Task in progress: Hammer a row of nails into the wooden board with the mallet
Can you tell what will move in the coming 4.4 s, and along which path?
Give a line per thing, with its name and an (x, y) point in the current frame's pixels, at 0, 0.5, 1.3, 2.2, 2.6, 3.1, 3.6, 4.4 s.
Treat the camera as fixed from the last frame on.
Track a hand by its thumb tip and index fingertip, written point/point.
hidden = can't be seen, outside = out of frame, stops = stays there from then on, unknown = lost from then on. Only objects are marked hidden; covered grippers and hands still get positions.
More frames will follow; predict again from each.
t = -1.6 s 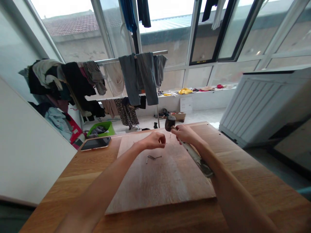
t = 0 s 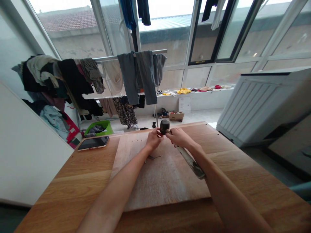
rubber mallet with white handle: (181, 149) (182, 147) (181, 147) (175, 150) stops
left hand: (162, 137)/(163, 131) (160, 150)/(160, 146) (156, 136)/(157, 134) (156, 138)/(157, 132) (156, 138)/(157, 132) (156, 138)/(157, 132) (156, 139)/(156, 132) (148, 153)/(150, 153)
right hand: (167, 134)/(169, 140) (168, 131)/(170, 136) (166, 131)/(168, 136) (161, 135)/(163, 139) stops

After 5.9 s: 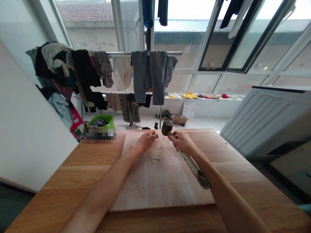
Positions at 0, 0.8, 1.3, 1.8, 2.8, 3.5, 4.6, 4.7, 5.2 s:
rubber mallet with white handle: (184, 154) (181, 154) (178, 157) (176, 157) (178, 154) (175, 155) (169, 158) (169, 157) (175, 153)
small metal nail: (159, 148) (159, 148) (159, 148) (159, 148) (156, 140) (152, 137) stops
left hand: (154, 139)/(158, 140) (158, 138)/(160, 133) (157, 139)/(160, 134) (156, 139)/(160, 133) (153, 145)/(156, 143) (153, 138)/(152, 138) (151, 139)/(153, 136) (151, 139)/(153, 136) (154, 161)/(155, 156)
right hand: (169, 136)/(171, 141) (167, 137)/(170, 143) (163, 138)/(165, 143) (163, 139)/(166, 144) (165, 136)/(167, 141) (164, 139)/(165, 141) (157, 141)/(159, 144) (157, 141)/(158, 144) (162, 135)/(164, 140)

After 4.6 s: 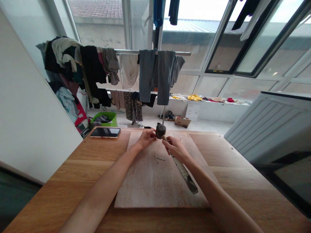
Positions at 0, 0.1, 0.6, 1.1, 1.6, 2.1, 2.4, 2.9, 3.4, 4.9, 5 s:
rubber mallet with white handle: (175, 159) (174, 158) (181, 154) (182, 154) (180, 155) (172, 156) (166, 156) (165, 159) (165, 160) (171, 156) (170, 156)
small metal nail: hidden hidden (160, 157) (160, 150) (152, 137) stops
left hand: (156, 139)/(158, 135) (156, 139)/(158, 135) (159, 160)/(160, 156) (157, 151)/(158, 150) (150, 139)/(152, 140) (152, 139)/(154, 139) (152, 139)/(153, 139) (152, 140)/(154, 139) (151, 139)/(153, 140) (149, 136)/(148, 135) (148, 137)/(148, 135)
right hand: (163, 141)/(164, 144) (163, 141)/(164, 144) (169, 135)/(171, 140) (170, 135)/(171, 140) (168, 137)/(170, 141) (163, 142)/(162, 141) (160, 141)/(160, 142) (157, 145)/(156, 143) (157, 146)/(157, 146) (165, 141)/(164, 140) (164, 141)/(164, 141)

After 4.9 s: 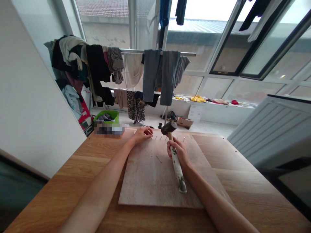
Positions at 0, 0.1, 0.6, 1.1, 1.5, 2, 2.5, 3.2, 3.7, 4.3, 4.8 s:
rubber mallet with white handle: (174, 156) (174, 155) (165, 157) (163, 158) (165, 157) (172, 154) (170, 154) (165, 157) (159, 157) (163, 158) (174, 168)
small metal nail: (159, 159) (159, 159) hidden hidden hidden (159, 157) (152, 136) (146, 136) stops
left hand: (152, 136)/(152, 134) (152, 136)/(152, 135) (151, 138)/(153, 133) (150, 138)/(152, 135) (151, 138)/(152, 133) (157, 162)/(159, 159) (153, 138)/(153, 137) (147, 138)/(146, 135) (146, 138)/(148, 133) (146, 139)/(149, 133) (149, 127)/(149, 126)
right hand: (169, 140)/(168, 140) (168, 141)/(168, 141) (157, 142)/(157, 142) (157, 143)/(155, 143) (158, 142)/(157, 143) (170, 138)/(169, 141) (167, 139)/(166, 141) (158, 141)/(157, 142) (151, 143)/(151, 146) (154, 143)/(153, 141) (178, 157)/(177, 160)

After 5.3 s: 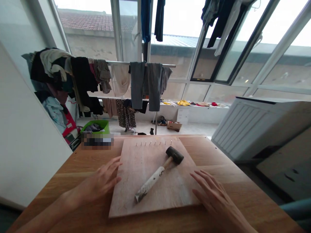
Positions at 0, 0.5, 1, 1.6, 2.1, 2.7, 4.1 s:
rubber mallet with white handle: (160, 172) (160, 172) (160, 172) (160, 172) (159, 173) (176, 164) (176, 164)
wooden board: (155, 172) (187, 167) (200, 166) (155, 171) stops
left hand: (119, 177)/(125, 165) (161, 193)/(165, 175) (178, 184)/(179, 168) (118, 187)/(125, 176) (139, 142)/(139, 139) (141, 137)/(139, 137) (151, 143)/(151, 144)
right hand: (196, 189)/(190, 175) (236, 190)/(226, 176) (260, 192)/(245, 182) (207, 188)/(200, 173) (166, 171)/(157, 169) (165, 136)/(163, 135) (156, 142)/(154, 145)

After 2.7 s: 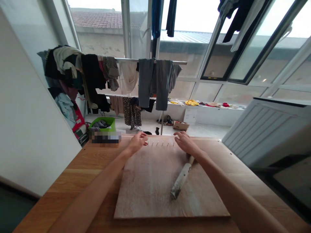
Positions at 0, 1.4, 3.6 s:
wooden board: (164, 174) (164, 174) (151, 188)
left hand: (149, 137)/(147, 137) (159, 144)/(160, 146) (102, 228)/(108, 203)
right hand: (175, 138)/(172, 136) (165, 144)/(162, 146) (206, 198)/(197, 189)

